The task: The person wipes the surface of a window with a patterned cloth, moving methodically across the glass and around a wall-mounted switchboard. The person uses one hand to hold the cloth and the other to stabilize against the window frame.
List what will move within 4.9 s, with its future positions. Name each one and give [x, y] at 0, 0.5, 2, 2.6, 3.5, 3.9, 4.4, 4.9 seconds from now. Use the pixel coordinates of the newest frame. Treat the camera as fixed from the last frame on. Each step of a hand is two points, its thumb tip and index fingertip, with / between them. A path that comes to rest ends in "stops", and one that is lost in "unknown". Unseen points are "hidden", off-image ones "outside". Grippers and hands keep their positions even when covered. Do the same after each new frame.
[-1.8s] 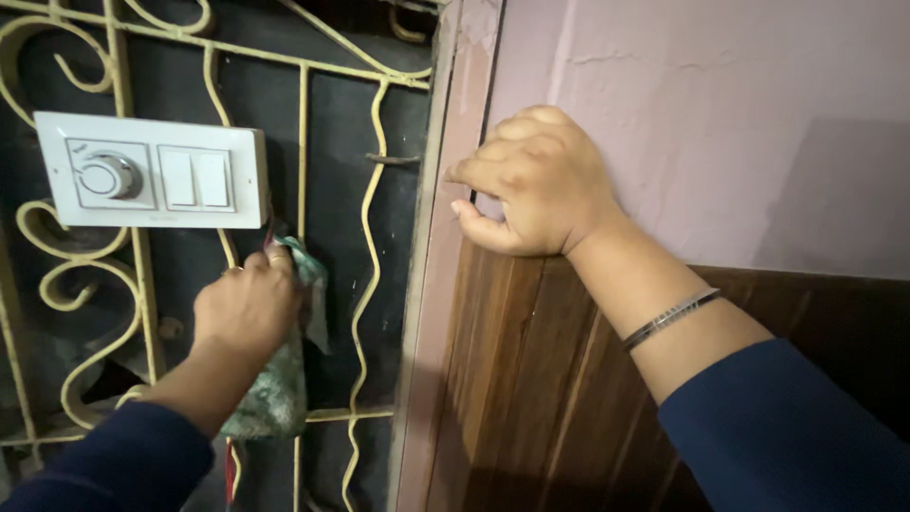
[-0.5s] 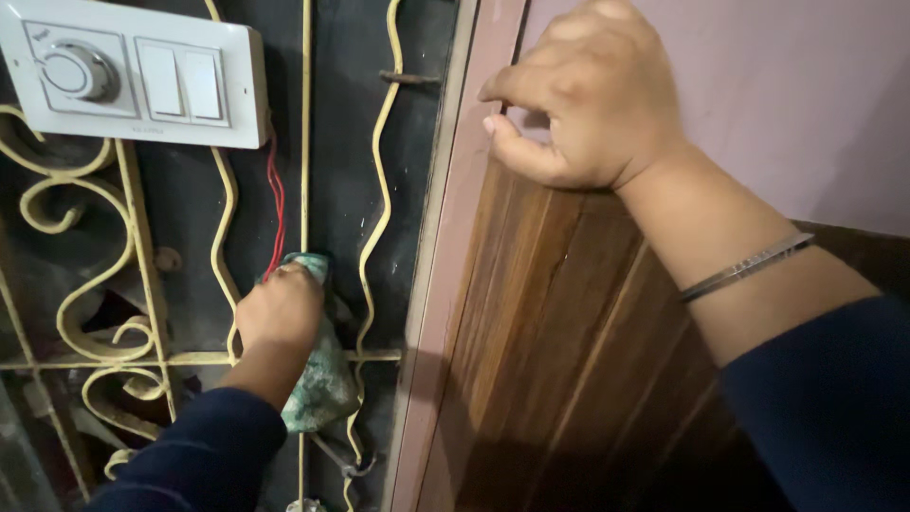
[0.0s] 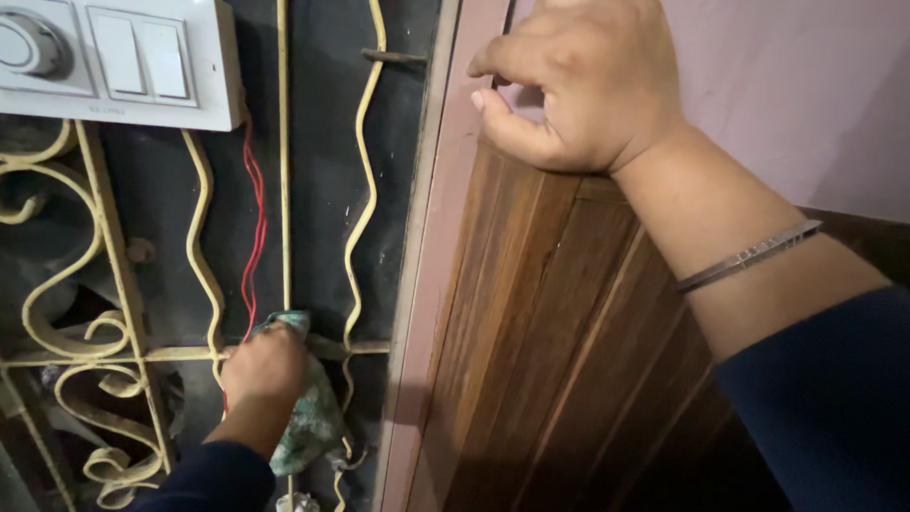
green floral cloth: [309, 401] [325, 351] [364, 355] [363, 372] [298, 347] [149, 364] outside outside
left hand: [285, 337]/[281, 344] [326, 360]/[322, 349] [362, 371]/[367, 361] [345, 379]/[352, 352] [269, 345]/[301, 302] [137, 354]/[147, 259] outside outside
right hand: [491, 88]/[495, 85] [492, 94]/[497, 94] [491, 84]/[486, 80] [495, 82]/[496, 85] [497, 84]/[487, 40] [470, 100]/[470, 49] outside outside

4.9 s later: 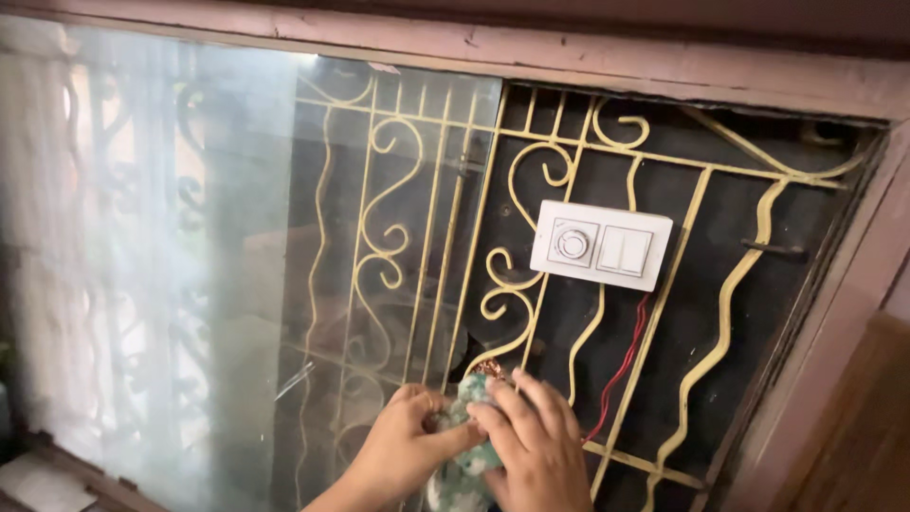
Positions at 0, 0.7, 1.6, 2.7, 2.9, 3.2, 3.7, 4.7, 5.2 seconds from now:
green floral cloth: [462, 448] [414, 432] [394, 424] [379, 418] [380, 417] [365, 424] [387, 434] [392, 424] [396, 431]
left hand: [475, 431]/[458, 414] [392, 416]/[371, 379] [317, 357]/[326, 359] [277, 351]/[298, 337] [276, 348]/[299, 341] [279, 358]/[300, 352] [277, 373]/[285, 368] [282, 377]/[298, 351] [290, 394]/[308, 377]
right hand: [494, 468]/[480, 408] [433, 398]/[454, 393] [483, 427]/[503, 403] [513, 405]/[510, 381] [517, 404]/[513, 387] [500, 415]/[498, 394] [502, 424]/[503, 417] [484, 418]/[485, 387] [490, 422]/[488, 395]

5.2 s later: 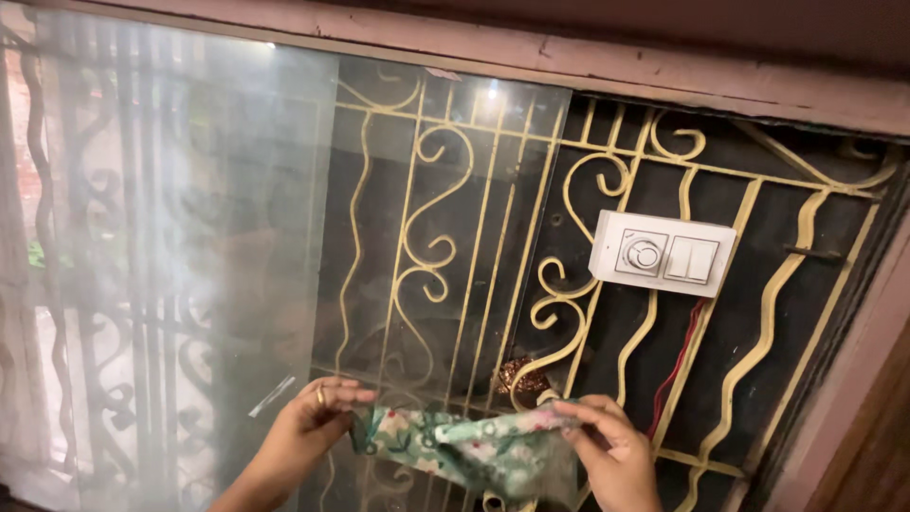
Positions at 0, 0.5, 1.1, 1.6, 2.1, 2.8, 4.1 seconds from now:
green floral cloth: [472, 449] [492, 466] [479, 453] [479, 454] [475, 454] [479, 442] [480, 448]
left hand: [348, 421]/[367, 400] [377, 436]/[393, 423] [385, 442]/[396, 418] [392, 450]/[394, 390] [373, 406]/[380, 383] [376, 391]/[375, 376] [385, 407]/[367, 403]
right hand: [565, 430]/[561, 403] [570, 425]/[571, 388] [571, 424]/[573, 388] [573, 423]/[574, 387] [573, 426]/[576, 389] [585, 415]/[581, 408] [584, 416]/[580, 407]

